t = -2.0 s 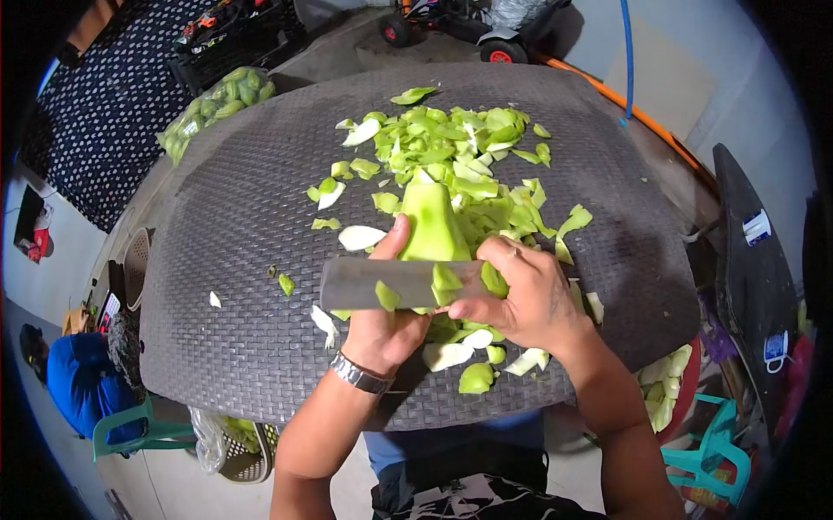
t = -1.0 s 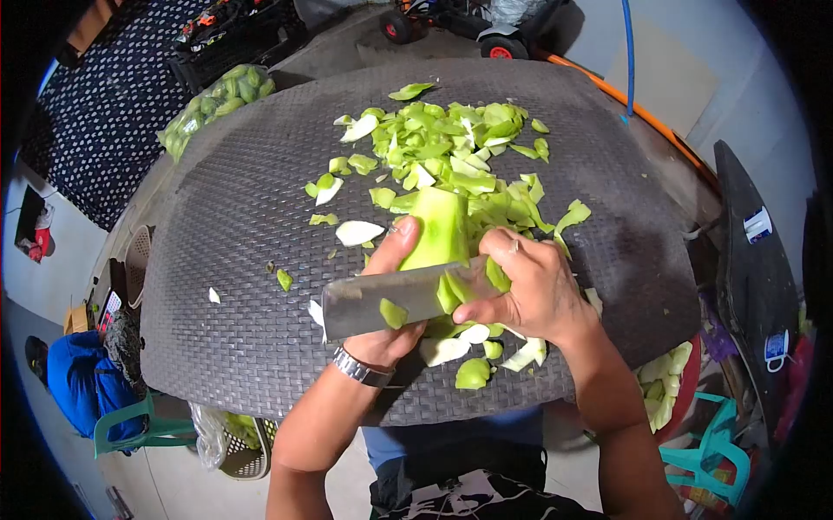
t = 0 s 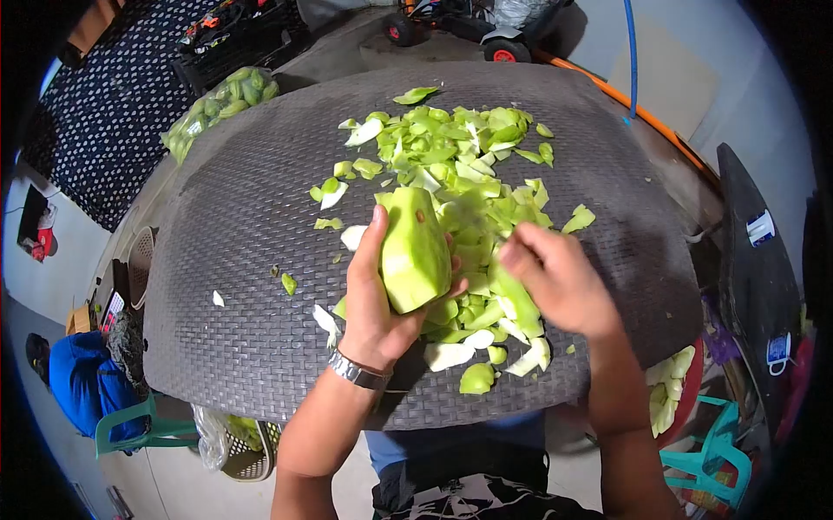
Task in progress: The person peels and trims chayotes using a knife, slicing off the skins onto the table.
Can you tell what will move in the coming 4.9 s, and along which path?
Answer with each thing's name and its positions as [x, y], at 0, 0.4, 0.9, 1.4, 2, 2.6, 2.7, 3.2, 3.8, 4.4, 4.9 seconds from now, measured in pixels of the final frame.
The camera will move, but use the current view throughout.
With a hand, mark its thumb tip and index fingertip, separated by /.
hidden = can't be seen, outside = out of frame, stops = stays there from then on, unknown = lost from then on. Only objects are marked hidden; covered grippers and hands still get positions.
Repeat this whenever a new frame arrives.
peeled green chayote: [415, 250] [417, 243] [425, 242] [428, 249] [441, 288] [423, 256] [422, 257] [444, 245] [420, 258] [427, 255] [444, 264]
large steel knife: [479, 221] [393, 311] [400, 316] [416, 262] [440, 257] [509, 196] [473, 208] [415, 294] [481, 232] [510, 188] [512, 191]
left hand: [368, 210]/[424, 211] [380, 218]/[430, 219] [387, 217]/[434, 215] [385, 215]/[434, 218] [391, 248]/[431, 232] [368, 214]/[435, 221] [371, 215]/[437, 223] [405, 222]/[452, 225] [391, 219]/[442, 219] [386, 214]/[442, 219] [449, 282]/[457, 230]
right hand: [496, 253]/[513, 255] [425, 340]/[471, 272] [433, 342]/[479, 270] [451, 298]/[493, 270] [469, 290]/[510, 240] [527, 217]/[538, 258] [502, 239]/[527, 253] [453, 323]/[487, 268] [508, 255]/[544, 235] [542, 220]/[570, 238] [538, 222]/[576, 198]

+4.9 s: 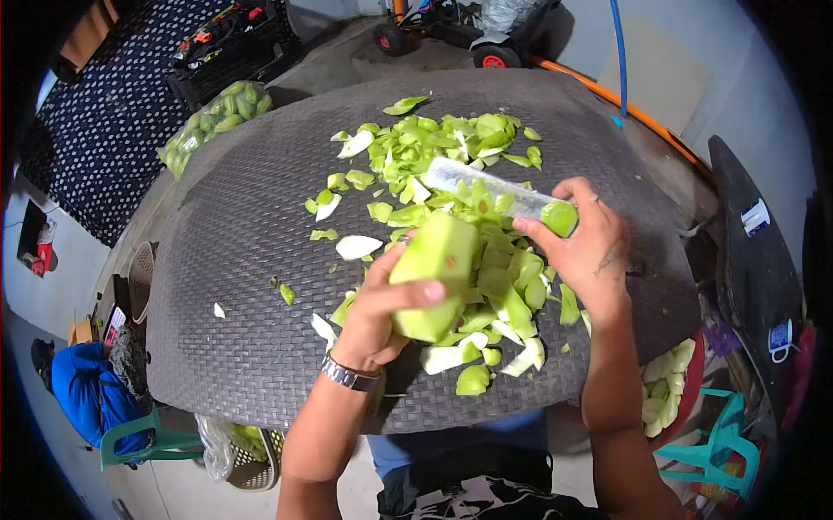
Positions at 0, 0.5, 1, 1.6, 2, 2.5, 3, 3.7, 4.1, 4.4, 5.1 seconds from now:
peeled green chayote: [433, 269] [459, 288] [416, 269] [433, 261] [423, 277] [417, 272] [428, 272] [434, 274] [438, 278] [439, 285] [443, 276]
large steel knife: [498, 196] [480, 206] [441, 244] [419, 285] [435, 252] [447, 251] [476, 206] [461, 218] [453, 222] [449, 225] [456, 221]
left hand: [437, 286]/[446, 236] [470, 327]/[453, 216] [371, 225]/[422, 225] [394, 233]/[442, 236] [382, 235]/[429, 232] [381, 231]/[427, 236] [405, 238]/[444, 239] [440, 287]/[455, 258] [449, 290]/[459, 262] [458, 301]/[463, 268] [482, 304]/[427, 253]
right hand: [525, 225]/[562, 199] [512, 241]/[547, 188] [473, 286]/[496, 227] [453, 313]/[487, 231] [462, 281]/[506, 234] [482, 274]/[507, 258] [500, 243]/[510, 252] [460, 295]/[494, 241] [461, 295]/[486, 255] [463, 286]/[494, 270] [463, 268]/[478, 271]

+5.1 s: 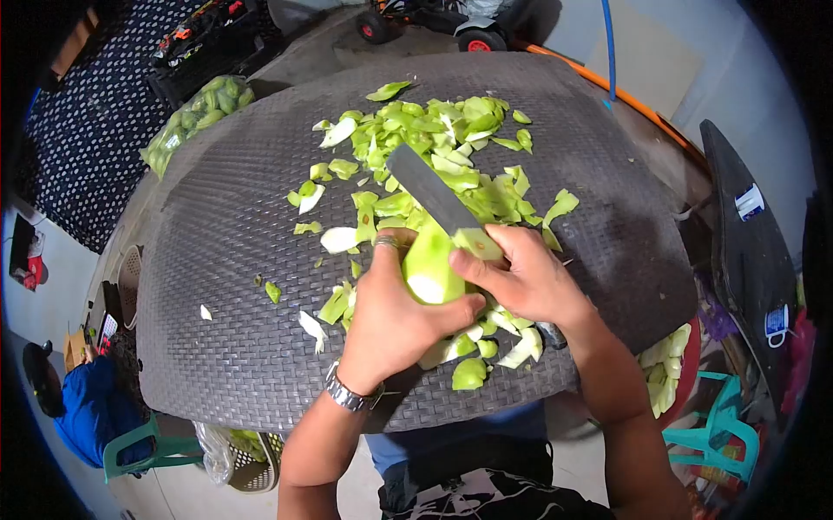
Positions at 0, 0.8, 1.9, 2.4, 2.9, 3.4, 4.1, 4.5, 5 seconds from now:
peeled green chayote: [433, 268] [434, 260] [395, 248] [397, 251] [397, 243] [405, 244] [421, 288] [420, 246] [434, 274]
large steel knife: [445, 208] [499, 155] [383, 314] [380, 324] [392, 297] [403, 272] [420, 259] [393, 293] [411, 275]
left hand: [476, 297]/[415, 243] [419, 280]/[440, 223] [356, 222]/[418, 206] [360, 225]/[412, 208] [352, 226]/[406, 213] [348, 254]/[398, 225] [354, 251]/[411, 234] [374, 226]/[427, 221] [370, 251]/[428, 235]
right hand: [454, 258]/[470, 261] [517, 205]/[523, 205] [408, 351]/[420, 226] [402, 352]/[420, 228] [417, 329]/[454, 192] [424, 325]/[450, 196] [443, 293]/[476, 179] [433, 300]/[452, 183] [442, 297]/[467, 205]

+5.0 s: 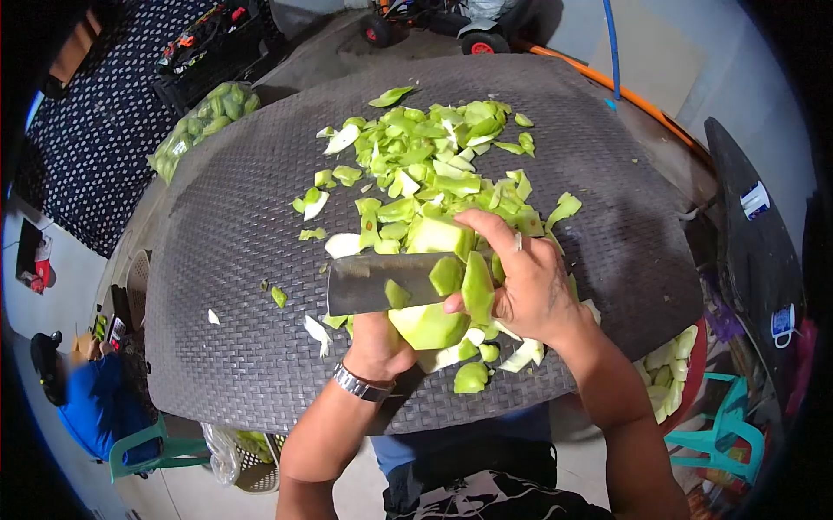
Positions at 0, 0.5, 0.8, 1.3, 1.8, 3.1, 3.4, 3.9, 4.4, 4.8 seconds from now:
peeled green chayote: [433, 279] [410, 261] [374, 246] [390, 258] [387, 253] [414, 256] [416, 277] [399, 258] [397, 247] [400, 244]
large steel knife: [410, 281] [459, 174] [400, 269] [368, 326] [373, 321] [399, 290] [464, 168] [448, 196] [377, 310] [384, 296]
left hand: [370, 257]/[428, 241] [361, 231]/[413, 223] [339, 237]/[370, 222] [352, 243]/[401, 224] [356, 245]/[394, 227] [356, 254]/[409, 235] [361, 245]/[432, 233] [364, 227]/[406, 222] [357, 233]/[404, 222] [358, 234]/[401, 223]
right hand: [440, 302]/[465, 211] [500, 199]/[514, 219] [424, 307]/[459, 234] [393, 355]/[417, 229] [400, 344]/[413, 228] [433, 313]/[473, 184] [498, 208]/[519, 182] [480, 231]/[516, 196] [403, 342]/[444, 246] [408, 327]/[445, 236]

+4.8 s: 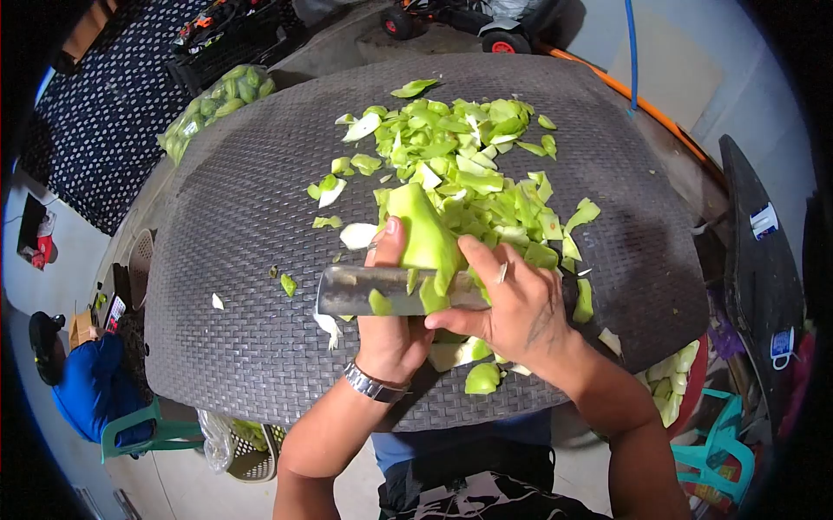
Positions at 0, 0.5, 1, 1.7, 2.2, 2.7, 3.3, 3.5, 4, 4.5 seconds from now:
peeled green chayote: [424, 238] [438, 238] [435, 246] [444, 243] [439, 254] [442, 265] [442, 270] [439, 262] [430, 254] [431, 269]
large steel knife: [405, 291] [426, 268] [409, 315] [419, 297] [448, 259] [486, 203] [468, 243] [538, 170] [503, 215] [500, 214]
left hand: [382, 225]/[426, 217] [392, 223]/[442, 217] [396, 215]/[447, 211] [402, 220]/[446, 215] [387, 219]/[446, 218] [398, 220]/[453, 224] [407, 231]/[440, 222] [411, 223]/[446, 224] [436, 251]/[426, 219] [400, 220]/[443, 222]
right hand: [428, 325]/[472, 234] [454, 306]/[501, 252] [439, 341]/[487, 264] [443, 328]/[493, 260] [473, 292]/[518, 247] [508, 238]/[548, 226] [488, 264]/[540, 227] [554, 200]/[593, 214] [548, 219]/[574, 183] [543, 212]/[575, 184]

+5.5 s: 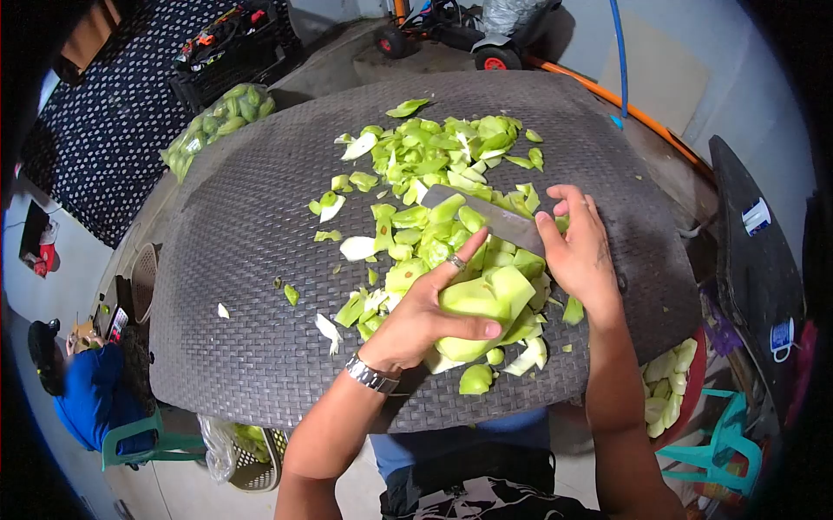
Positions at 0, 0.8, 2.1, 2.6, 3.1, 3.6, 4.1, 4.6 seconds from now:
peeled green chayote: [482, 308] [455, 280] [413, 271] [404, 294] [459, 340] [457, 350] [461, 366] [468, 387]
large steel knife: [491, 218] [491, 234] [529, 202] [541, 234] [477, 356] [453, 382] [451, 408] [472, 388]
left hand: [497, 339]/[487, 236] [476, 293]/[438, 218] [366, 221]/[413, 227] [360, 238]/[390, 246] [416, 286]/[450, 288] [410, 304]/[443, 294] [402, 327]/[439, 302] [372, 364]/[427, 313]
right hand: [544, 217]/[554, 197] [534, 224]/[546, 198] [535, 243]/[513, 268] [530, 291]/[494, 319] [507, 432]/[508, 341] [487, 448]/[503, 349] [485, 462]/[506, 351] [495, 440]/[501, 367]

